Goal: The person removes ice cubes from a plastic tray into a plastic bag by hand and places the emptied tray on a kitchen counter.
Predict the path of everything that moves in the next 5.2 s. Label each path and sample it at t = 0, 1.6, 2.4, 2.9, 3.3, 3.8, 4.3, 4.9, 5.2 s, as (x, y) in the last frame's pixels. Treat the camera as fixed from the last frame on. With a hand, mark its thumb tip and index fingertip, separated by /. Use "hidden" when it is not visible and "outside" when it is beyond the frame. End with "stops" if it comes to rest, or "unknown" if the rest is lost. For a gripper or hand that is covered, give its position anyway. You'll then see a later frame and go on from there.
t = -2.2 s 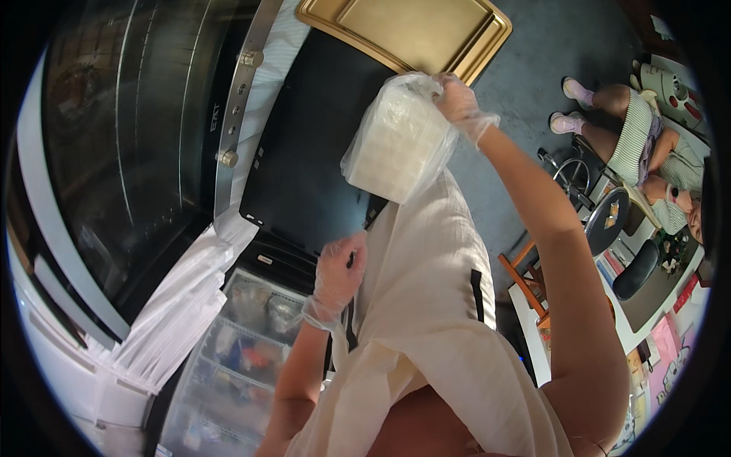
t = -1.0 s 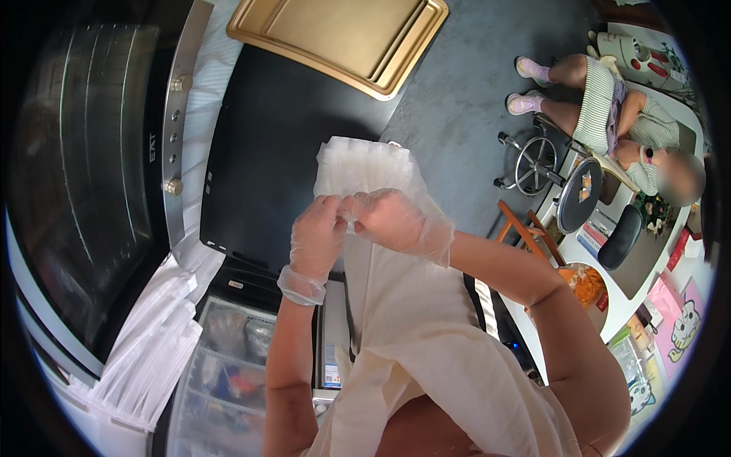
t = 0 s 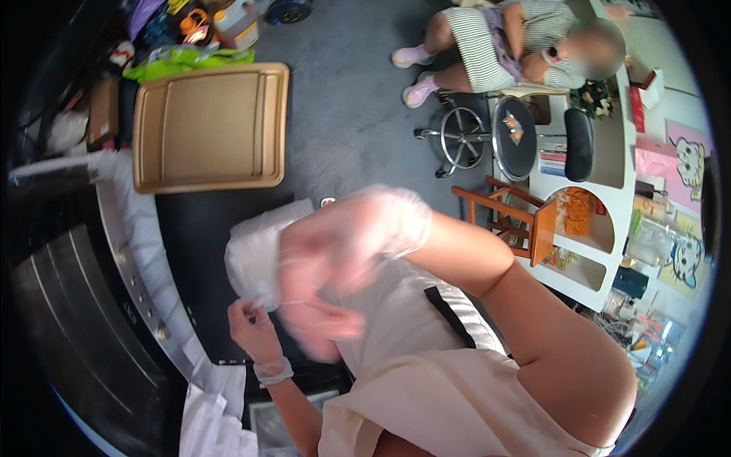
translucent plastic bag of trays: (263, 249) (268, 259) (278, 257) (267, 275) (265, 267) (267, 264) (276, 261) stops
left hand: (257, 308)/(251, 306) (209, 320)/(211, 318) (241, 326)/(233, 309) (224, 321)/(223, 310) (229, 317)/(223, 308) (297, 309)/(293, 302) (296, 288)/(294, 279) (275, 287)/(281, 269) (290, 282)/(289, 269)
right hand: (325, 296)/(319, 332) (307, 301)/(299, 294) (298, 304)/(286, 295) (345, 326)/(334, 316) (299, 289)/(289, 279) (284, 275)/(269, 261) (281, 277)/(257, 249) (283, 276)/(256, 243) (281, 290)/(254, 245)

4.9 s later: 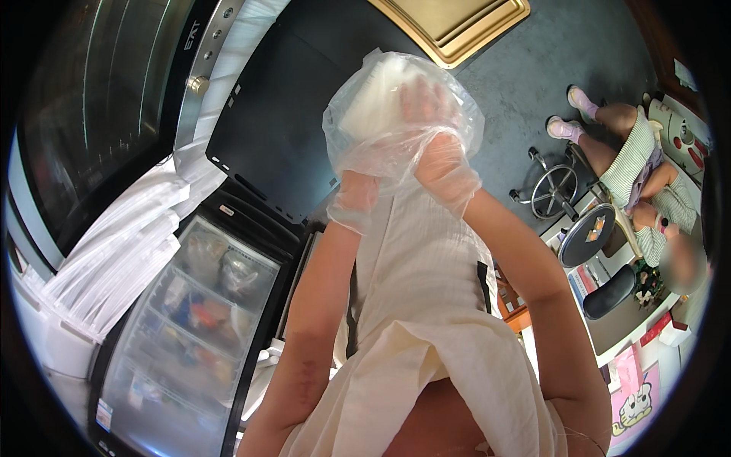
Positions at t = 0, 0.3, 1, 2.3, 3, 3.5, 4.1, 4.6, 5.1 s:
translucent plastic bag of trays: (400, 117) (400, 117) (392, 122) (360, 134) (370, 134) (362, 134) (385, 135) (385, 123) (387, 121)
left hand: (375, 138)/(391, 129) (383, 148)/(390, 137) (380, 152)/(383, 143) (337, 152)/(339, 144) (339, 157)/(339, 146) (328, 153)/(325, 134) (352, 153)/(357, 153) (374, 142)/(372, 131) (377, 139)/(376, 136)
right hand: (391, 138)/(404, 89) (379, 146)/(402, 87) (421, 141)/(405, 92) (336, 148)/(340, 122) (343, 122)/(345, 105) (362, 123)/(366, 100) (398, 110)/(386, 93) (377, 137)/(375, 92) (381, 138)/(377, 87)

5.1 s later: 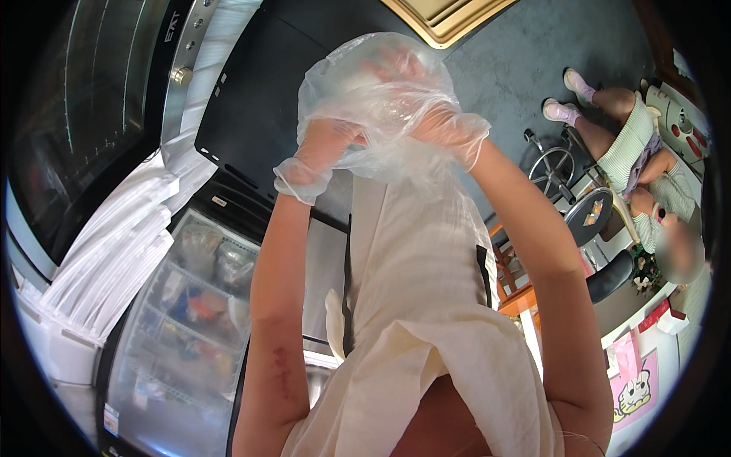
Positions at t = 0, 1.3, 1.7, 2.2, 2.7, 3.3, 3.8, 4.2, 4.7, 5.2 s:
translucent plastic bag of trays: (377, 103) (368, 110) (361, 102) (354, 106) (349, 118) (348, 116) (368, 112) (354, 116) (351, 115) (370, 108)
left hand: (366, 122)/(366, 119) (345, 120)/(346, 118) (331, 108)/(328, 97) (317, 116)/(316, 106) (310, 118)/(309, 108) (313, 110)/(312, 102) (324, 111)/(323, 104) (308, 111)/(308, 106) (306, 113)/(306, 108) (353, 131)/(346, 124)
right hand: (371, 121)/(365, 67) (352, 108)/(360, 70) (346, 117)/(347, 68) (348, 122)/(347, 77) (338, 123)/(335, 85) (333, 122)/(329, 92) (343, 114)/(340, 90) (340, 109)/(338, 89) (342, 105)/(340, 89) (373, 107)/(376, 82)

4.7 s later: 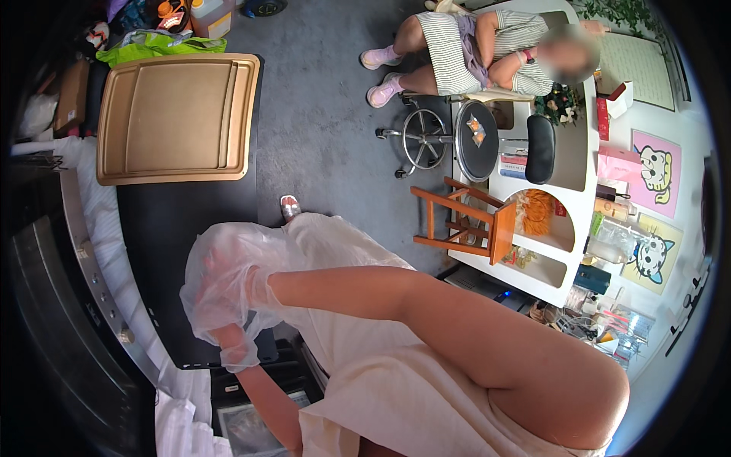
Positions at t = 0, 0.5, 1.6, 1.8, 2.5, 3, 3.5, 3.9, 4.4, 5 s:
translucent plastic bag of trays: (234, 280) (237, 269) (232, 277) (234, 272) (237, 275) (237, 273) (237, 269) (231, 268) stops
left hand: (212, 301)/(210, 296) (240, 295)/(235, 291) (239, 287)/(239, 283) (240, 285)/(238, 279) (238, 298)/(236, 290) (222, 295)/(218, 287) (242, 292)/(233, 284) (247, 279)/(241, 276) (232, 282)/(237, 281) (235, 282)/(238, 282)
right hand: (218, 288)/(209, 278) (237, 267)/(224, 249) (223, 281)/(209, 264) (235, 279)/(221, 264) (245, 283)/(218, 255) (226, 293)/(211, 272) (234, 280)/(212, 239) (238, 282)/(211, 248) (222, 278)/(194, 251) (231, 272)/(215, 258)

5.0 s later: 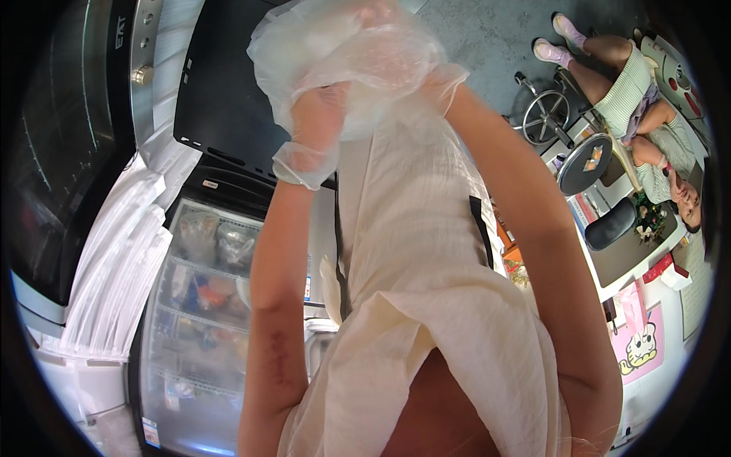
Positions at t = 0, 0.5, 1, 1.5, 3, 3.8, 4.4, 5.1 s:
translucent plastic bag of trays: (345, 59) (337, 60) (327, 59) (341, 56) (354, 50) stops
white ice cube tray: hidden hidden (347, 61) (392, 86) (495, 335) (453, 372) (467, 375) (475, 363)
clear plastic tray lid: hidden hidden hidden hidden (495, 335) (453, 372) (467, 375) (475, 363)
left hand: (345, 76)/(346, 78) (332, 80)/(329, 78) (298, 80)/(290, 68) (400, 153)/(396, 141) (534, 417)/(636, 339) (510, 368)/(531, 367) (526, 392)/(529, 369) (534, 393)/(532, 371)
right hand: (346, 63)/(340, 36) (351, 53)/(346, 19) (345, 50)/(350, 20) (313, 48)/(311, 25) (506, 345)/(558, 312) (517, 370)/(522, 378) (520, 366)/(525, 368) (500, 339)/(494, 338)

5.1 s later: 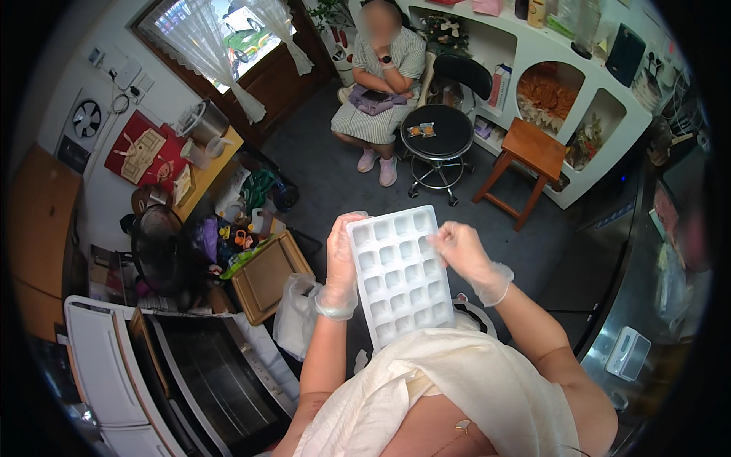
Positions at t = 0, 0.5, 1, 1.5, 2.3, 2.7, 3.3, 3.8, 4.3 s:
white ice cube tray: (402, 280) (401, 277) (398, 278) (436, 258) (556, 220) (573, 167) (566, 141) (608, 162) (606, 170)
clear plastic tray lid: (402, 280) (401, 277) (398, 278) (436, 258) (554, 218) (573, 167) (568, 141) (614, 167) (697, 284)
left hand: (347, 221)/(365, 223) (351, 217)/(366, 221) (345, 222)/(359, 224) (389, 194)/(402, 198) (545, 188)/(545, 194) (552, 145)/(557, 151) (550, 135)/(550, 132) (600, 156)/(598, 152) (603, 154)/(599, 153)
right hand: (430, 241)/(439, 246) (441, 269)/(450, 271) (443, 291)/(450, 294) (472, 279)/(478, 283) (563, 262)/(567, 266) (595, 203)/(604, 196) (547, 164)/(550, 166) (599, 180)/(600, 180) (686, 311)/(688, 310)

